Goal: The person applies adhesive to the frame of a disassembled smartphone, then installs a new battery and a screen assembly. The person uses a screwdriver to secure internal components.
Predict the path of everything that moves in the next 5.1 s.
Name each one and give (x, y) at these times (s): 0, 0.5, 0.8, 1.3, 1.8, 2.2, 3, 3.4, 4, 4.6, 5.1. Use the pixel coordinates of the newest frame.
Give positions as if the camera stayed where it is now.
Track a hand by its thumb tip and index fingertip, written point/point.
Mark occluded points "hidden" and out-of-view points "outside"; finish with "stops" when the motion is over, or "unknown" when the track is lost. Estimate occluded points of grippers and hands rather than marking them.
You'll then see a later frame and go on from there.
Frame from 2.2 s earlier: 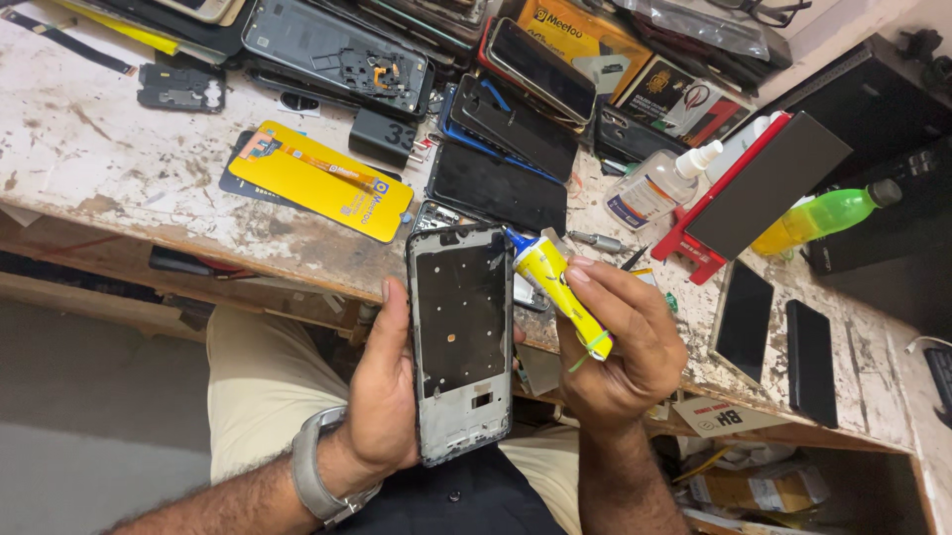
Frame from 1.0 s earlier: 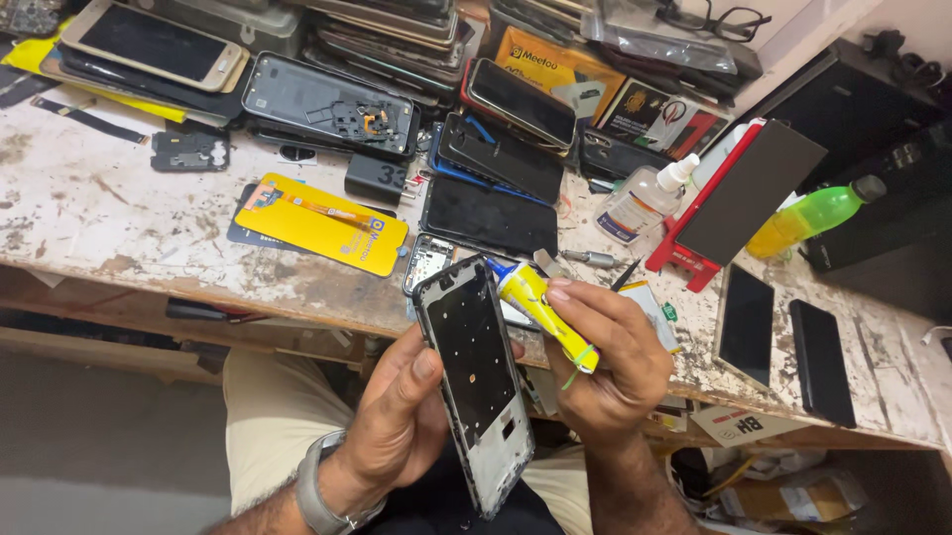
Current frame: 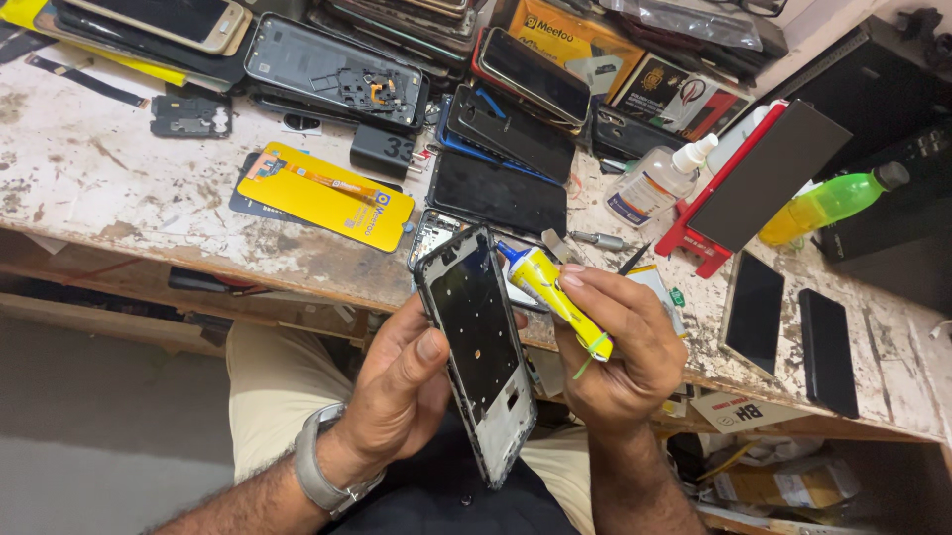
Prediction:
disassembled smartphone frame: (478, 354) (475, 348) (472, 346) (468, 339) (465, 335) (462, 328) (448, 318) (443, 308) (431, 299) (420, 290) (411, 285)
yellow glue tube with blue nozzle: (556, 299) (558, 299) (555, 303) (554, 306) (550, 307) (548, 311) (544, 315) (542, 318) (542, 321) stops
left hand: (438, 338)/(485, 282) (436, 335)/(482, 282) (433, 335)/(481, 283) (429, 337)/(476, 278) (427, 334)/(471, 275) (425, 328)/(462, 267) (409, 321)/(445, 250) (406, 317)/(436, 238) (390, 308)/(427, 221) (378, 300)/(412, 215) (365, 296)/(405, 222)
right hand: (555, 304)/(574, 281) (555, 303)/(573, 282) (555, 307)/(571, 286) (553, 309)/(568, 288) (550, 311)/(566, 290) (548, 314)/(562, 293) (541, 317)/(557, 298) (543, 319)/(556, 300) (541, 326)/(554, 305) (536, 331)/(552, 308) (537, 333)/(549, 311)

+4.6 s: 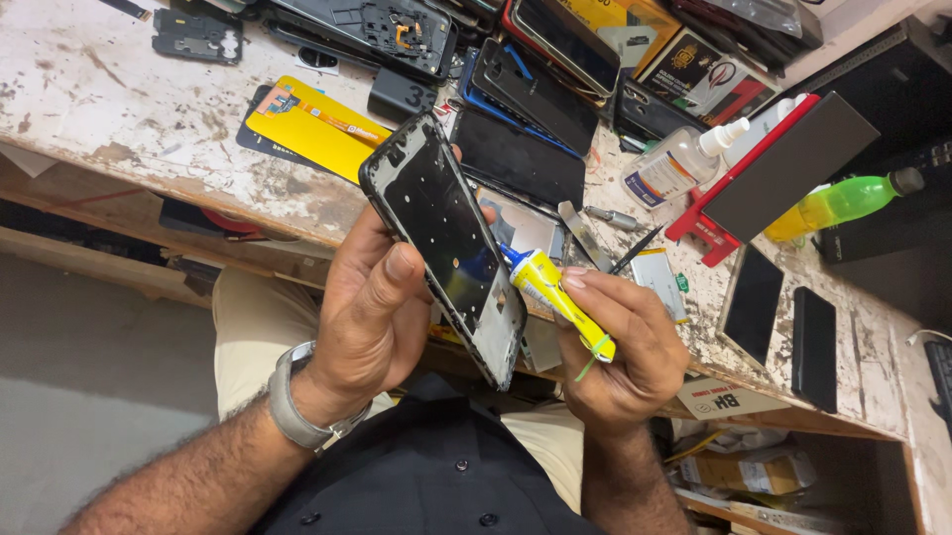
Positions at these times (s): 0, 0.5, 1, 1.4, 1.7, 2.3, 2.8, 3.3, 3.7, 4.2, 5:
disassembled smartphone frame: (445, 250) (435, 243) (423, 235) (411, 229) (399, 218) (388, 212) (382, 210) (397, 221) (410, 235) (393, 249) (438, 343)
yellow glue tube with blue nozzle: (561, 300) (558, 303) (555, 306) (553, 309) (550, 312) (553, 318) (557, 324) (558, 320) (555, 319) (597, 317) (568, 304)
left hand: (405, 254)/(441, 171) (390, 249)/(433, 177) (378, 241)/(420, 181) (369, 232)/(407, 169) (353, 227)/(389, 146) (339, 228)/(386, 144) (333, 222)/(382, 136) (350, 230)/(396, 151) (365, 240)/(408, 173) (322, 236)/(409, 163) (374, 286)/(480, 253)
right hand: (555, 307)/(576, 285) (555, 310)/(572, 288) (553, 313)/(569, 291) (553, 317)/(567, 294) (554, 318)/(564, 296) (556, 325)/(567, 303) (554, 332)/(570, 309) (559, 326)/(572, 305) (555, 323)/(569, 302) (587, 321)/(608, 305) (575, 318)/(581, 297)

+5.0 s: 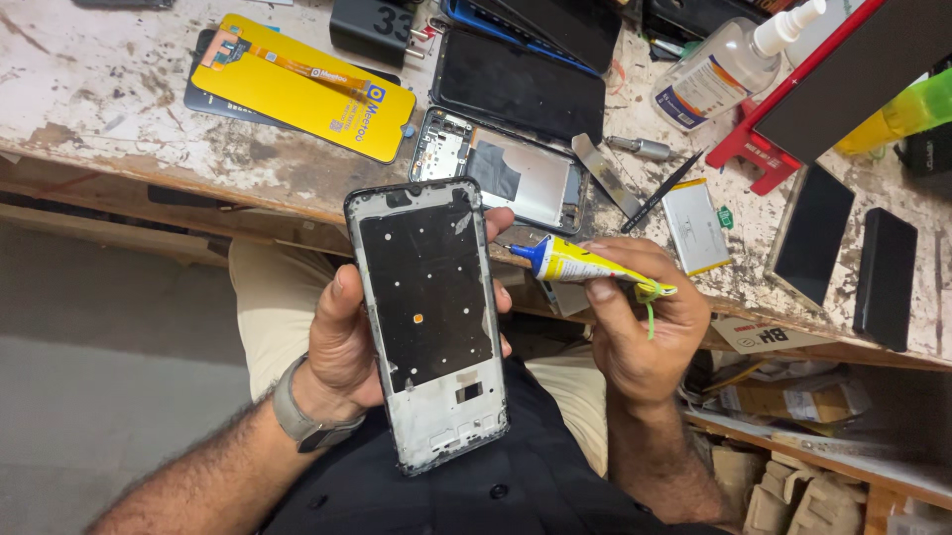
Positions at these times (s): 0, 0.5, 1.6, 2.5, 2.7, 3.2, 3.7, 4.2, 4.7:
disassembled smartphone frame: (427, 324) (427, 321) (449, 317) (231, 267) (201, 278) (156, 335) (196, 337) (205, 344) (204, 347)
yellow glue tube with blue nozzle: (588, 265) (584, 263) (579, 260) (672, 96) (646, 133) stops
yellow-backed replacement screen with flex cable: (303, 88) (303, 88) (303, 88) (303, 88) (303, 88) (289, 90) (288, 83) (357, 25) (337, 13)
left hand: (337, 269)/(479, 210) (337, 269)/(473, 200) (383, 280)/(491, 210) (67, 264)/(262, 158) (10, 280)/(224, 159) outside/(159, 199) (24, 342)/(199, 207) (31, 348)/(204, 210) (30, 349)/(194, 211)
right hand: (595, 280)/(604, 256) (598, 281)/(605, 256) (576, 278)/(590, 256) (655, 104)/(689, 80) (519, 132)/(539, 82) (379, 169)/(378, 74) (384, 76)/(383, 0) outside outside

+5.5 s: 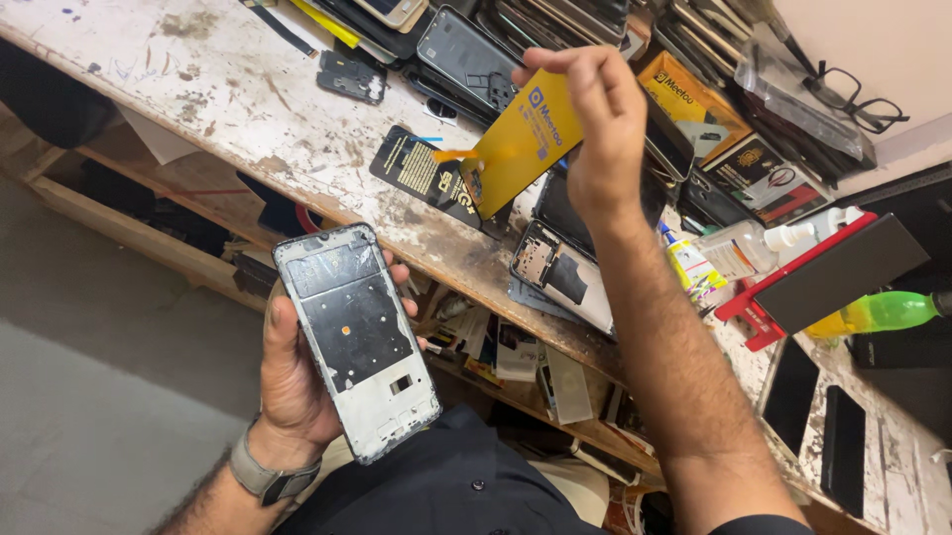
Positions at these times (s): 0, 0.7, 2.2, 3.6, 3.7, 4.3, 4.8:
disassembled smartphone frame: (357, 340) (350, 339) (489, 308) (510, 315) (512, 316) (525, 340) (524, 339)
yellow-backed replacement screen with flex cable: (527, 141) (531, 145) (631, 365) (584, 366) (588, 365) (547, 342) (536, 342)
left hand: (273, 302)/(373, 244) (256, 301)/(363, 241) (466, 317)/(494, 264) (509, 368)/(505, 270) (511, 371)/(508, 273) (520, 382)/(526, 293) (522, 383)/(526, 296)
right hand: (579, 71)/(556, 64) (531, 206)/(560, 66) (622, 427)/(648, 344) (569, 410)/(600, 328) (572, 408)/(603, 327) (532, 404)/(566, 314) (524, 398)/(552, 316)

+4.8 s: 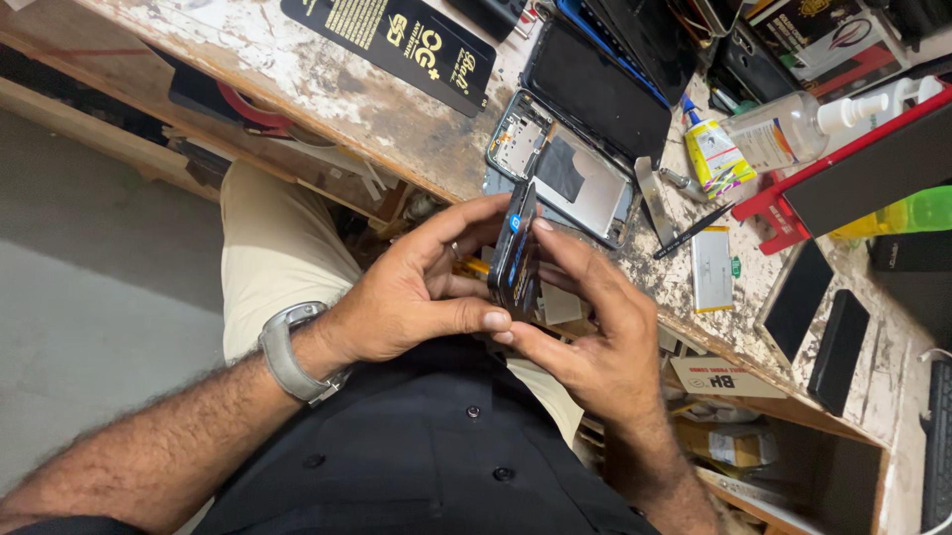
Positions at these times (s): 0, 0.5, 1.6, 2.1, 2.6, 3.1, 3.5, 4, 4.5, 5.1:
disassembled smartphone frame: (503, 256) (500, 257) (556, 264) (580, 264) (551, 241) (544, 247) stops
yellow-backed replacement screen with flex cable: (518, 260) (516, 263) (568, 266) hidden hidden hidden hidden hidden hidden hidden
left hand: (495, 313)/(510, 195) (496, 313)/(509, 199) (526, 297)/(530, 216) (567, 228)/(562, 215) (530, 211)/(530, 187) (528, 227)/(524, 210) (527, 230)/(527, 205) (522, 234)/(525, 198) (524, 243)/(528, 227) (522, 241)/(527, 227)
right hand: (500, 329)/(542, 226) (494, 334)/(533, 227) (561, 295)/(568, 248) (624, 231)/(580, 222) (601, 282)/(616, 244) (546, 272)/(562, 267) (581, 261)/(585, 253) (567, 306)/(600, 311) (544, 270)/(565, 249) (543, 275)/(560, 260)

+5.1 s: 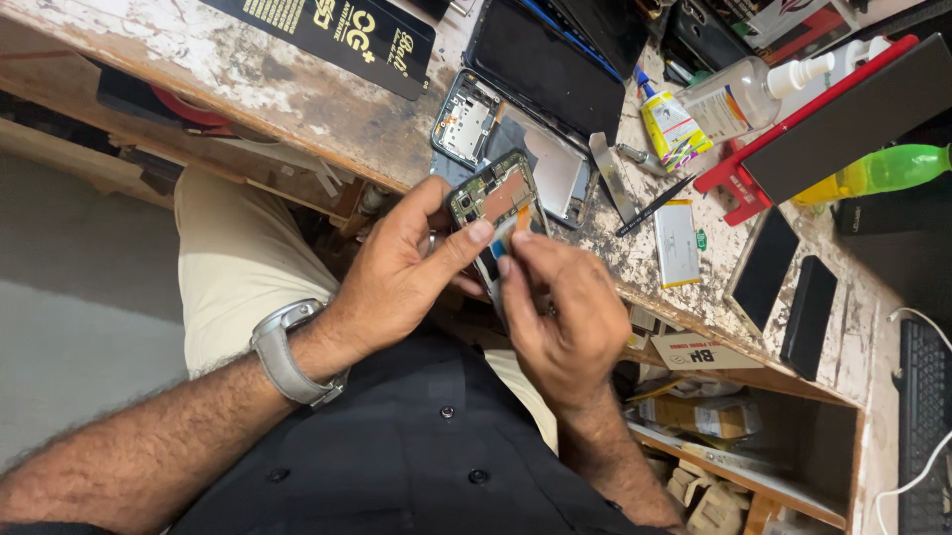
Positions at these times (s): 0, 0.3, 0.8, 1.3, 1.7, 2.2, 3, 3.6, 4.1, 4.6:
right hand: (504, 259)/(519, 243) (508, 259)/(524, 247) (492, 279)/(502, 269) (504, 263)/(508, 238) (503, 262)/(502, 234) (503, 258)/(511, 230) (500, 258)/(507, 231) (505, 260)/(514, 234) (505, 262)/(510, 235) (500, 267)/(502, 237)

